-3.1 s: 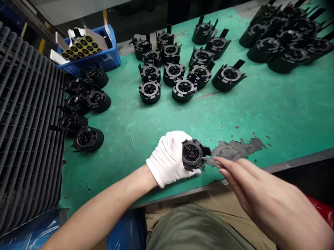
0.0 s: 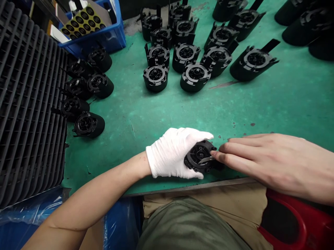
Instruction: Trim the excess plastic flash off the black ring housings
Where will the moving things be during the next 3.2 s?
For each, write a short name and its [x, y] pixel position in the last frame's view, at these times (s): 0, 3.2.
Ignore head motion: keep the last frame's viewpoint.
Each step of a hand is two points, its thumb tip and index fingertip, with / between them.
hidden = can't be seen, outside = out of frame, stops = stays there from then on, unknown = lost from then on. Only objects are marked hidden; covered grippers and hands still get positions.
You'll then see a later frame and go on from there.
left hand: [207, 181]/[214, 139] [203, 175]/[212, 139]
right hand: [234, 153]/[215, 161] [224, 155]/[222, 165]

